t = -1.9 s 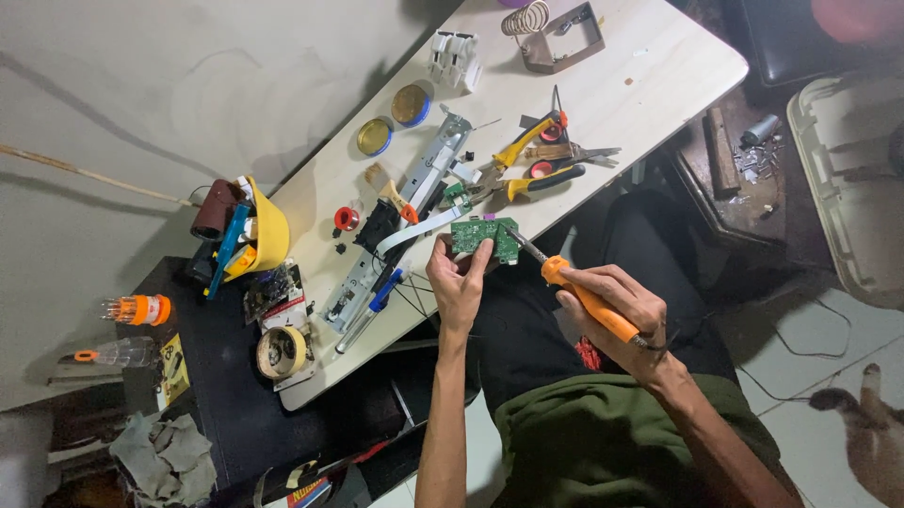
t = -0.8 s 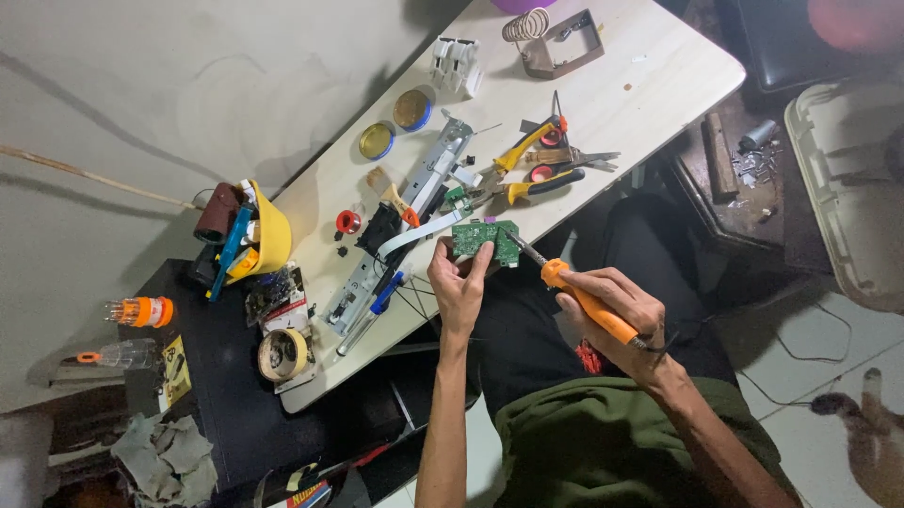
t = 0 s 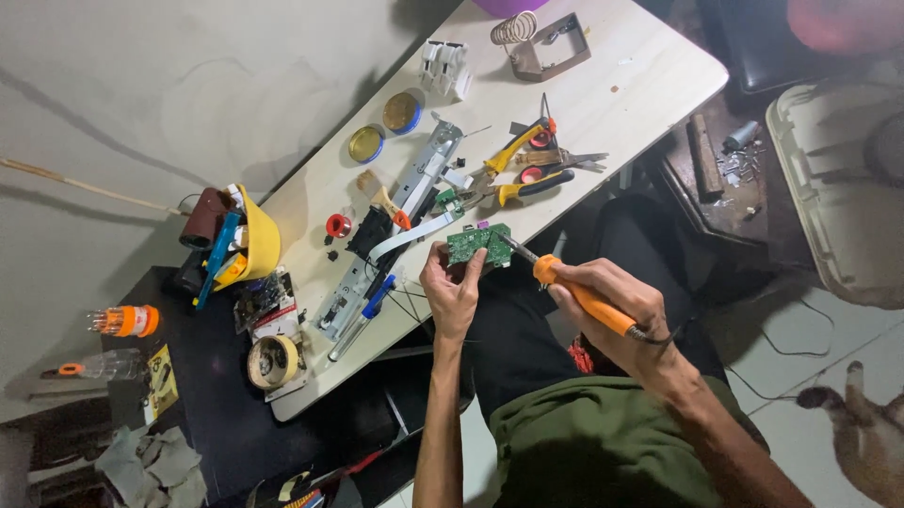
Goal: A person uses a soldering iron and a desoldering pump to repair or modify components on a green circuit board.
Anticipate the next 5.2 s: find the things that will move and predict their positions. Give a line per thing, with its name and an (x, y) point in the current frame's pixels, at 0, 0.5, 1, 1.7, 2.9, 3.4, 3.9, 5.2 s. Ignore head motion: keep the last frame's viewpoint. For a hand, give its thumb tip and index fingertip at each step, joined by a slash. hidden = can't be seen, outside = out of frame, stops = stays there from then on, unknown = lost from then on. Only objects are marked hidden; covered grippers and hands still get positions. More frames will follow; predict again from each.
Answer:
green circuit board: (479, 246) (481, 247) (478, 250) (472, 252) (466, 251) (464, 254) (466, 258) (412, 212)
orange-handled soldering iron: (552, 271) (563, 260) (570, 264) (573, 268) (569, 270) (559, 279) (555, 287) (604, 241)
left hand: (487, 247)/(466, 255) (487, 250)/(470, 258) (484, 252)/(466, 257) (480, 258)/(464, 262) (472, 260)/(459, 264) (471, 261)/(455, 267) (471, 266)/(451, 275) (412, 220)/(393, 211)
right hand: (555, 288)/(549, 274) (571, 267)/(564, 260) (594, 259)/(580, 259) (598, 264)/(584, 265) (596, 268)/(581, 264) (575, 286)/(566, 275) (564, 308)/(560, 292) (635, 248)/(619, 239)

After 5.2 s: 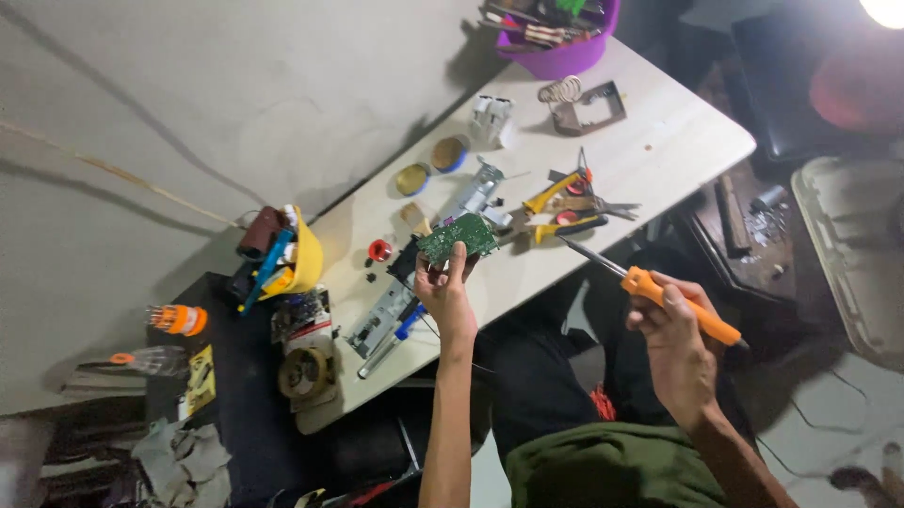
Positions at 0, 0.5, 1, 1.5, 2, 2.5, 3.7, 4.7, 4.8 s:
green circuit board: (458, 240) (451, 238) (457, 240) (462, 246) (476, 268) stops
orange-handled soldering iron: (640, 282) (651, 284) (650, 285) (647, 285) (638, 282) (645, 282) (652, 272) (575, 287) (566, 275)
left hand: (458, 247)/(439, 238) (452, 243)/(439, 240) (458, 245)/(448, 244) (464, 249)/(449, 248) (481, 270)/(458, 262) (488, 275)/(455, 270) unknown
right hand: (670, 291)/(654, 281) (684, 293)/(663, 285) (681, 292)/(663, 284) (676, 290)/(659, 278) (664, 287)/(649, 277) (677, 284)/(658, 274) (687, 282)/(669, 268) (602, 445)/(614, 406) (627, 465)/(641, 469)

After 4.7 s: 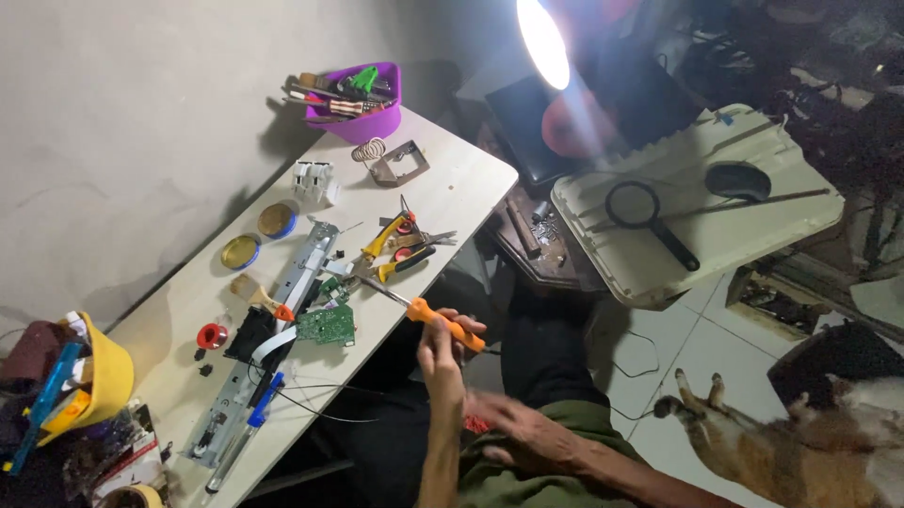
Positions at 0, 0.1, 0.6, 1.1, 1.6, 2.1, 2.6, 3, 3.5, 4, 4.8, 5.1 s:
orange-handled soldering iron: (421, 310) (409, 301) (439, 314) (468, 331) (469, 336) (465, 359) (468, 364) (466, 362) (455, 363) (457, 365) (450, 364) (446, 360)
metal file with brown handle: (521, 227) (521, 227) (521, 227) (526, 207) (539, 273) (499, 318) (491, 318) (481, 313) (466, 320) (466, 326) (480, 304) (483, 323)
left hand: (435, 321)/(457, 318) (422, 313)/(446, 311) (433, 332)/(460, 324) (464, 345)/(489, 347) (465, 347)/(485, 357) (460, 370)/(480, 383) (467, 376)/(484, 391) (463, 374)/(482, 390) (454, 404)/(469, 390) (451, 393)/(468, 383) (443, 376)/(467, 384) (445, 369)/(461, 377)
right hand: (484, 450)/(483, 408) (508, 457)/(519, 456) (517, 238)/(529, 227) (521, 217)/(530, 231) (554, 298)/(546, 287) (523, 341)/(508, 310) (514, 344)/(498, 311) (508, 341)/(492, 308) (497, 349)/(482, 318) (491, 351)/(476, 319) (508, 331)/(495, 295) (512, 351)/(494, 322)

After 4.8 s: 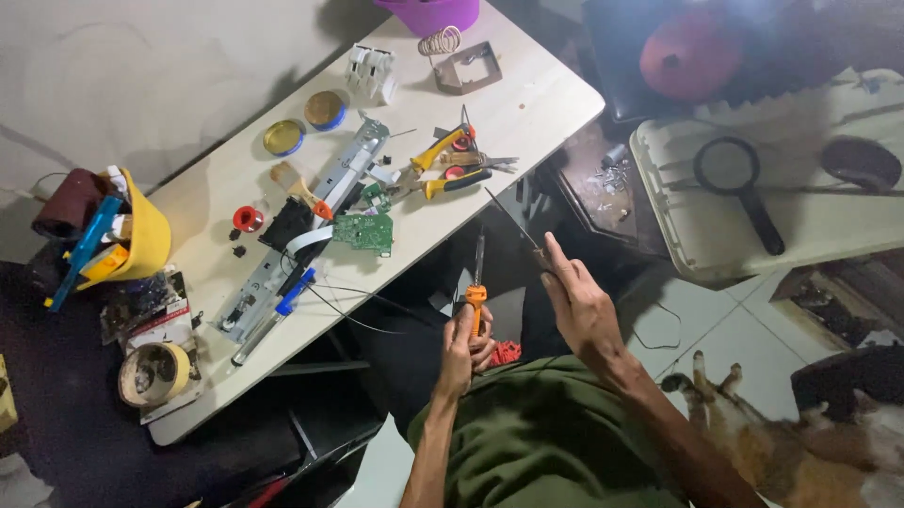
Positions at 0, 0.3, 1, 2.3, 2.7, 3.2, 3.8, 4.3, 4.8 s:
orange-handled soldering iron: (476, 295) (474, 290) (481, 292) (467, 274) (469, 285) (477, 295) (480, 292) (481, 298) (474, 297)
metal file with brown handle: (528, 238) (525, 260) (518, 252) (537, 238) (523, 251) (515, 253) (514, 241) (513, 248) (508, 253)
left hand: (467, 306)/(490, 318) (471, 299)/(485, 310) (477, 298)/(489, 319) (466, 283)/(477, 306) (463, 297)/(476, 317) stops
right hand: (548, 275)/(544, 233) (546, 295)/(535, 262) (537, 294)/(524, 253) (550, 284)/(540, 244) (546, 290)/(533, 255) (539, 293)/(525, 253) (536, 287)/(521, 249) (534, 289)/(520, 251) (531, 290)/(516, 254)

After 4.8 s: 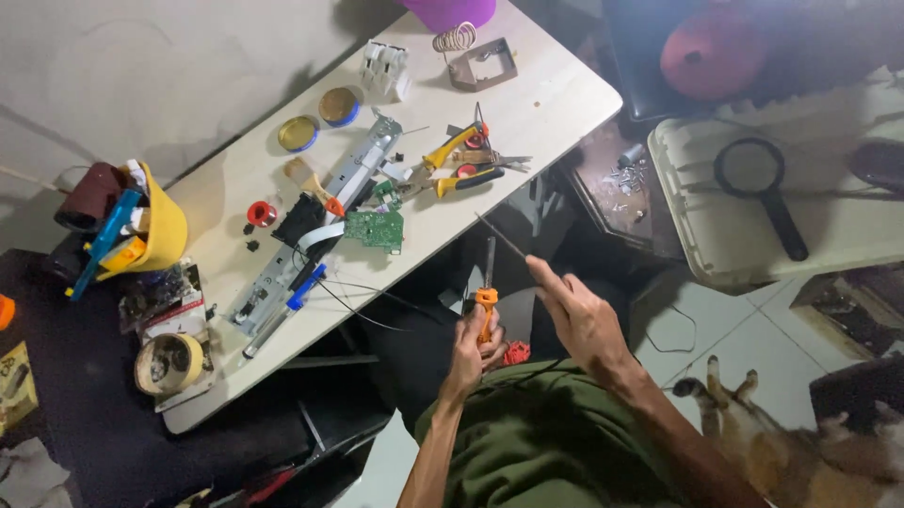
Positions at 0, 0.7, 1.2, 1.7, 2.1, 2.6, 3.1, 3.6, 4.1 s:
metal file with brown handle: (521, 254) (520, 257) (545, 249) (534, 258) (521, 248) (521, 249) (520, 264) stops
left hand: (478, 301)/(494, 328) (474, 300)/(490, 326) (468, 300)/(497, 318) (484, 304)/(500, 316) (492, 313)/(499, 318) (491, 311)/(502, 328) (483, 310)/(496, 330) (484, 313)/(500, 332) (482, 324)/(499, 328)
right hand: (544, 292)/(530, 256) (544, 295)/(529, 260) (563, 283)/(550, 244) (559, 298)/(545, 261) (545, 292)/(529, 252) (545, 293)/(528, 255) stops

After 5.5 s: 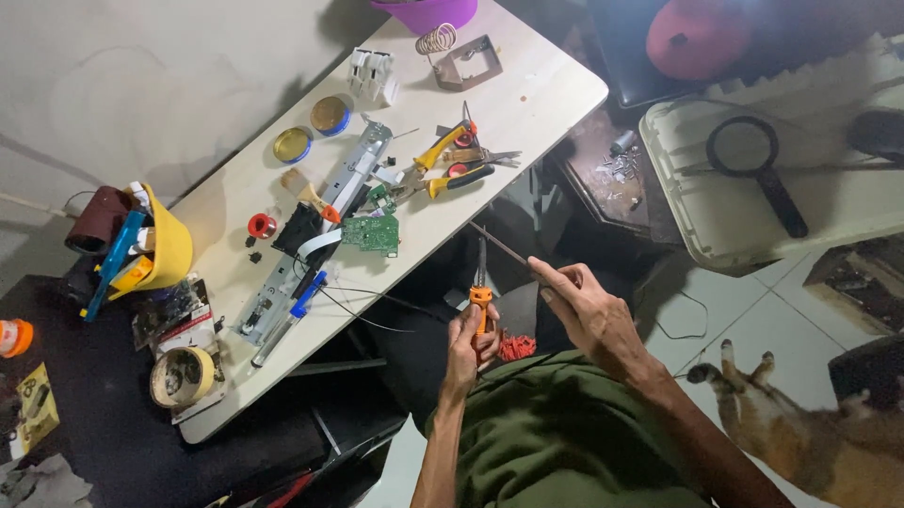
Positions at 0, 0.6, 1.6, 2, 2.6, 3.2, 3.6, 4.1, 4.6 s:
metal file with brown handle: (521, 261) (513, 261) (515, 251) (538, 238) (530, 258) (528, 260) (520, 251) (546, 237) (527, 262)
right hand: (548, 294)/(531, 262) (527, 290)/(517, 257) (529, 280)/(520, 250) (552, 269)/(542, 242) (545, 285)/(539, 262) (541, 284)/(553, 293) (531, 283)/(546, 291) (554, 267)/(558, 281) (543, 286)/(552, 303)

